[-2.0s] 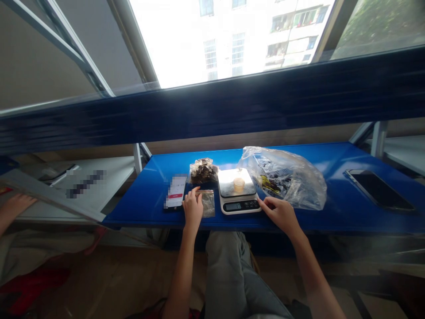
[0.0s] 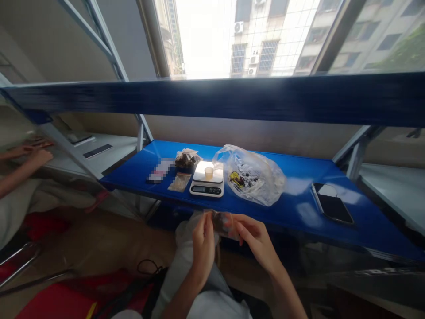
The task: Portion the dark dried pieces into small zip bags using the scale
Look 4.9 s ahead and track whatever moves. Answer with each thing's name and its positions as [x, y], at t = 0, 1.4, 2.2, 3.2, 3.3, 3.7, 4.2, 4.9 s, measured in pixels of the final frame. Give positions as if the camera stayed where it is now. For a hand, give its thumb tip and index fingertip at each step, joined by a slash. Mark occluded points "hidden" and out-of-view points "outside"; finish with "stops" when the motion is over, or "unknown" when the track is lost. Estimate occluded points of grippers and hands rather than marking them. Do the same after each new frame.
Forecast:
small clear zip bag: [222, 224] [243, 211] [207, 217] [230, 215] [232, 211] [245, 195] [254, 162] [246, 171]
left hand: [211, 214]/[218, 219] [246, 219]/[241, 232] [206, 219]/[210, 225] [226, 218]/[228, 226] [229, 213]/[231, 221] [237, 187]/[240, 196] [231, 171]/[233, 164] [241, 165]/[242, 167]
right hand: [233, 223]/[224, 220] [243, 228]/[244, 228] [212, 221]/[209, 221] [236, 211]/[235, 214] [234, 215]/[234, 210] [251, 192]/[236, 187] [250, 165]/[263, 154] [251, 169]/[251, 171]

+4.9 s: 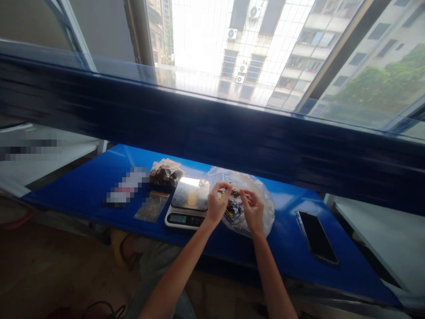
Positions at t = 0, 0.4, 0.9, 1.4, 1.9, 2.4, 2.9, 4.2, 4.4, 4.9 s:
small clear zip bag: [235, 192] [236, 194] [239, 194] [232, 193] [237, 194] [238, 194] [237, 195] [241, 193] [245, 196] [241, 198]
left hand: [230, 186]/[231, 187] [235, 189]/[236, 192] [233, 188]/[232, 189] [226, 185]/[226, 187] [230, 187]/[230, 187] [234, 190]/[235, 191] [229, 188]/[230, 188] [237, 194]/[237, 188] [238, 195]/[239, 197] [238, 195]/[240, 197]
right hand: [241, 192]/[240, 192] [239, 192]/[239, 192] [250, 190]/[248, 190] [241, 191]/[240, 191] [246, 191]/[244, 190] [243, 192]/[242, 191] [246, 190]/[246, 191] [248, 190]/[246, 193] [251, 190]/[251, 192] [246, 193]/[247, 194]

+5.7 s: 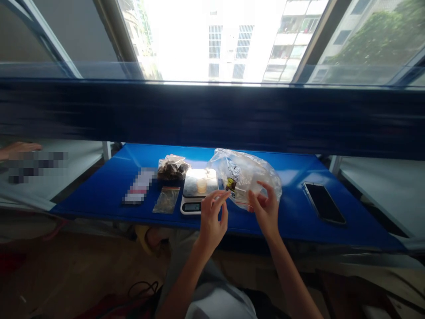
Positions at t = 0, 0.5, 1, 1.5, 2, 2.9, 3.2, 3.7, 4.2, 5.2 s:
small clear zip bag: [242, 200] [234, 216] [241, 225] [252, 223] [246, 219] [228, 216] [228, 216] [226, 213] [227, 221] [243, 227]
left hand: [224, 204]/[231, 193] [229, 215]/[231, 219] [226, 217]/[228, 221] [239, 217]/[240, 224] [232, 209]/[232, 215] [219, 205]/[222, 209] [221, 204]/[223, 208] [221, 206]/[221, 208] [218, 209]/[221, 213] [243, 216]/[241, 219]
right hand: [249, 192]/[255, 184] [246, 213]/[242, 205] [251, 220]/[249, 220] [266, 211]/[261, 217] [259, 209]/[257, 213] [234, 205]/[234, 210] [232, 206]/[232, 210] [230, 205]/[231, 209] [230, 221]/[230, 217] [248, 219]/[248, 224]

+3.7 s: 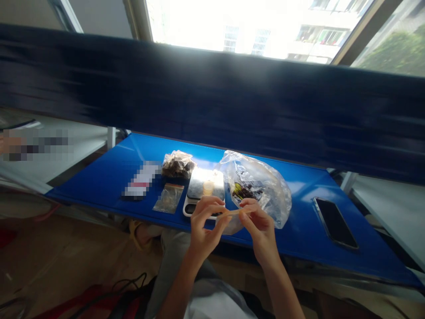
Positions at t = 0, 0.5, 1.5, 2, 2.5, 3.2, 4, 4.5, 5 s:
small clear zip bag: [233, 222] [237, 234] [255, 242] [251, 244] [241, 234] [236, 240] [232, 233] [231, 226] [227, 225]
left hand: [230, 213]/[229, 215] [226, 217]/[228, 221] [254, 228]/[250, 231] [251, 227]/[249, 236] [238, 221]/[241, 225] [225, 220]/[228, 228] [216, 209]/[221, 221] [229, 213]/[228, 218] [225, 212]/[224, 219]
right hand: [238, 213]/[238, 217] [238, 231]/[237, 227] [256, 230]/[256, 236] [253, 228]/[252, 236] [245, 217]/[242, 221] [237, 225]/[234, 231] [235, 220]/[234, 225] [232, 218]/[234, 226] [231, 214]/[231, 227]

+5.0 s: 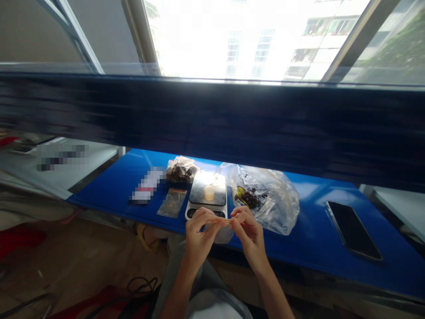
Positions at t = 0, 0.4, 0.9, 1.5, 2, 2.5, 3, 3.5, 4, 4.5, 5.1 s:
small clear zip bag: [224, 230] [199, 223] [174, 203] stops
small clear zip bag: hidden hidden hidden [178, 172] [172, 171] [228, 239] [234, 247] [236, 251] [242, 257] [230, 227] [230, 235]
left hand: [226, 217]/[225, 224] [193, 207]/[193, 197] [172, 190]/[171, 181] [186, 171]/[179, 162] [168, 172]/[171, 167] [228, 240]/[226, 232] [215, 232]/[209, 217] [239, 248]/[235, 262] [238, 244]/[234, 260] [232, 232]/[233, 242] [229, 235]/[231, 247]
right hand: [232, 218]/[233, 232] [232, 216]/[227, 208] [244, 211]/[241, 210] [243, 211]/[239, 213] [244, 211]/[240, 212] [243, 233]/[238, 232] [241, 251]/[234, 242] [236, 262]/[237, 251] [240, 262]/[238, 254] [238, 238]/[233, 235] [236, 237]/[230, 237]

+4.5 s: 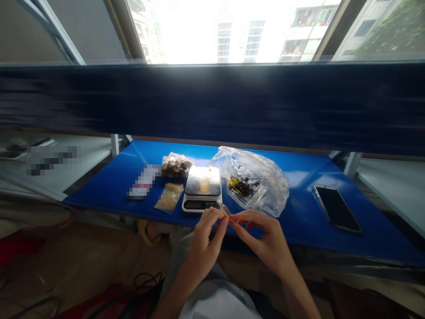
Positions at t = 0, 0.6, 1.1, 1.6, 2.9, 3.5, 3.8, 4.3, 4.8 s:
small clear zip bag: [224, 214] [225, 221] [227, 224] [230, 217] [246, 173] [249, 179] [247, 177] [252, 175] [244, 175]
left hand: [226, 218]/[228, 226] [224, 222]/[226, 232] [222, 227]/[223, 239] [222, 215]/[227, 225] [240, 170]/[239, 170] [245, 175]/[244, 176] [237, 171]/[237, 171] [246, 176]/[245, 174] [239, 173]/[240, 172]
right hand: [232, 223]/[227, 221] [230, 223]/[226, 223] [231, 227]/[230, 220] [239, 209]/[227, 202] [253, 172]/[251, 173] [252, 174]/[251, 175] [258, 172]/[257, 174] [262, 172]/[262, 174] [250, 175]/[249, 174]

